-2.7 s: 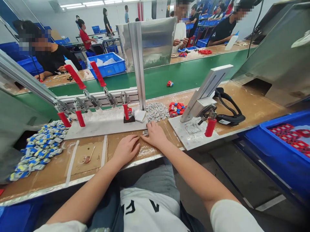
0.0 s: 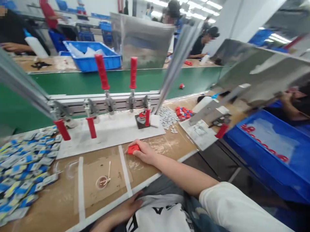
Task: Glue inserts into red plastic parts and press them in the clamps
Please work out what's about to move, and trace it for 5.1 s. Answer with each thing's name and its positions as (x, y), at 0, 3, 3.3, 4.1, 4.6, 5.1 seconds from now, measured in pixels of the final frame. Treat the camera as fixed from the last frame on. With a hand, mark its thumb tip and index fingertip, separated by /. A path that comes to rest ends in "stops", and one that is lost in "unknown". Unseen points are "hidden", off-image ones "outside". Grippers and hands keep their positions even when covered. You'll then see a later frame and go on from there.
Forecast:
small metal press stand with red handle: (213, 116) (168, 141) (185, 134) (194, 116) (193, 122) (193, 122)
red plastic shell: (133, 149) (53, 203) (54, 200) (65, 181) (71, 170) (76, 159)
right hand: (129, 151)/(127, 145) (181, 123)/(188, 115) (206, 108)/(211, 109) (217, 87)/(224, 87) (154, 119)/(151, 118) (152, 125)/(150, 118)

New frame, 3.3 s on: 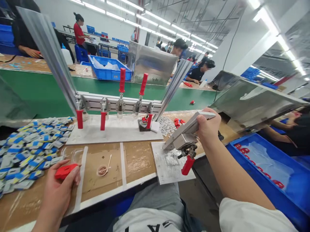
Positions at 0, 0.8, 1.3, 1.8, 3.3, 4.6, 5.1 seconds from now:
small metal press stand with red handle: (182, 142) (192, 129) (191, 134) stops
red plastic shell: (66, 171) (78, 157) (85, 148) (88, 143) (97, 139) (94, 155) (89, 154)
thin glue stick: hidden hidden hidden hidden hidden (107, 162) (104, 168)
white piece of paper: (155, 126) (155, 126) (152, 125) (152, 127) (189, 152) stops
right hand: (196, 114)/(202, 118) (209, 104)/(215, 105) (155, 124)/(153, 124) (154, 130)/(152, 125) (144, 166)/(147, 170) (106, 156)/(120, 159) (103, 166)/(113, 167)

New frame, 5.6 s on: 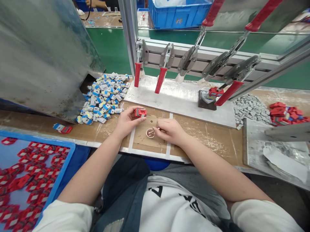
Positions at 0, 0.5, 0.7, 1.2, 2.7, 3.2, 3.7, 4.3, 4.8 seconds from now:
red plastic shell: (140, 113) (145, 117) (146, 117) (146, 117) (141, 118) (143, 119) (143, 118) (108, 131) (125, 110)
thin glue stick: (154, 131) (155, 115) (155, 114) (155, 115) (154, 131) (152, 118) (153, 118) (152, 132) (152, 132)
grey, blue and yellow insert: hidden hidden hidden hidden hidden hidden hidden (118, 109) (149, 109)
left hand: (147, 119)/(143, 110) (152, 124)/(148, 114) (152, 124)/(149, 115) (153, 125)/(148, 115) (148, 125)/(143, 115) (150, 126)/(145, 115) (150, 125)/(145, 115) (108, 132)/(108, 122) (118, 106)/(129, 99)
right hand: (153, 129)/(161, 134) (161, 111)/(164, 120) (159, 110)/(161, 119) (159, 112)/(165, 120) (153, 128)/(165, 134) (156, 114)/(161, 122) (157, 113)/(163, 122) (122, 113)/(127, 109) (147, 114)/(148, 108)

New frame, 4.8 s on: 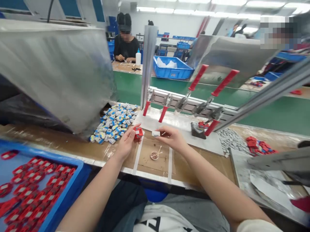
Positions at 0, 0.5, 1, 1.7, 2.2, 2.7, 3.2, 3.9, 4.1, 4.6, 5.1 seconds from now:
red plastic shell: (138, 133) (165, 130) (165, 130) (166, 129) (164, 129) (157, 128) (158, 129) (208, 131) (219, 157) (199, 124) (202, 122)
grey, blue and yellow insert: (156, 133) (174, 132) (170, 132) (170, 132) (165, 133) (158, 131) (159, 133) (212, 134) (218, 163) (205, 126) hidden
red-handled toggle clamp: (213, 124) (213, 124) (213, 124) (213, 124) (213, 124) (213, 124) (253, 98) (246, 90) (247, 90) (246, 89) (251, 93)
assembled red part with insert: (203, 125) (203, 125) (203, 125) (203, 125) (203, 125) (203, 125) (203, 125) (208, 126) (215, 148) (211, 165) (211, 165)
left hand: (135, 130)/(141, 125) (165, 128)/(166, 126) (168, 135)/(164, 128) (169, 138)/(168, 124) (164, 136)/(164, 126) (163, 133)/(159, 127) (162, 134)/(159, 130) (216, 141)/(211, 134) (218, 169)/(213, 159) (205, 129)/(203, 123) (206, 127)/(205, 121)
right hand: (155, 137)/(155, 133) (174, 136)/(171, 130) (170, 134)/(166, 126) (168, 134)/(166, 130) (166, 134)/(164, 134) (227, 121)/(213, 124) (249, 106)/(231, 104) (231, 103)/(227, 97) (232, 102)/(230, 97) (242, 90)/(241, 88) (243, 93)/(245, 95)

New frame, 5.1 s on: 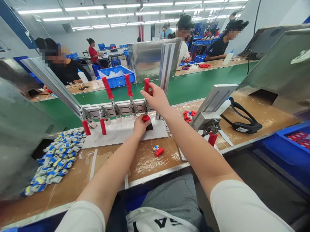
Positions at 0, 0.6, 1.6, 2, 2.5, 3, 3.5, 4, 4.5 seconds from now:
thin glue stick: hidden hidden hidden (108, 169) (106, 170) (107, 168) (103, 151) (104, 150) (104, 154)
red-handled toggle clamp: (147, 89) (150, 117) (147, 119) stops
red plastic shell: outside outside outside outside (88, 150) (91, 149) (97, 156) (99, 156) (100, 155)
left hand: (149, 121)/(147, 117) (150, 123)/(148, 119) (98, 161)/(100, 161) outside (88, 154)/(90, 146) (87, 146)/(95, 148) (96, 149)/(102, 158) (99, 149)/(101, 160) (99, 148)/(99, 164)
right hand: (140, 91)/(144, 92) (148, 121)/(145, 118) (146, 133)/(146, 129) (110, 165)/(119, 166) (107, 166)/(113, 168) (109, 162)/(117, 164) (107, 148)/(112, 154) (107, 148)/(113, 154) (106, 152)/(111, 157)

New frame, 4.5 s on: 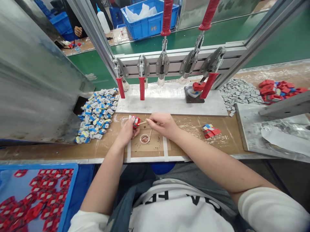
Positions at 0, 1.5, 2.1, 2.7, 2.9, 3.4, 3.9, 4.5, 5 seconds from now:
small metal press stand with red handle: (285, 117) (285, 117) (285, 117) (285, 117) (285, 117) (285, 117) (285, 117) (285, 117) outside
thin glue stick: (143, 122) (141, 127) (146, 138) stops
red plastic shell: (137, 122) (124, 129) (115, 127) (89, 146) (84, 144) (130, 116) (198, 113) (301, 122) outside
grey, blue and yellow insert: hidden hidden hidden hidden (105, 111) (148, 109) (182, 116) (235, 127) (289, 135)
left hand: (136, 115)/(136, 131) (133, 133)/(131, 125) (124, 130)/(121, 123) (106, 142)/(104, 134) (102, 139)/(102, 131) (141, 118)/(140, 109) (177, 119)/(173, 107) (245, 132)/(245, 110) (307, 145)/(308, 125)
right hand: (147, 120)/(151, 127) (145, 122)/(152, 130) (146, 133)/(158, 136) (102, 117)/(108, 114) (104, 114)/(111, 114) (148, 112)/(147, 113) (184, 122)/(180, 121) (231, 135)/(232, 125) outside

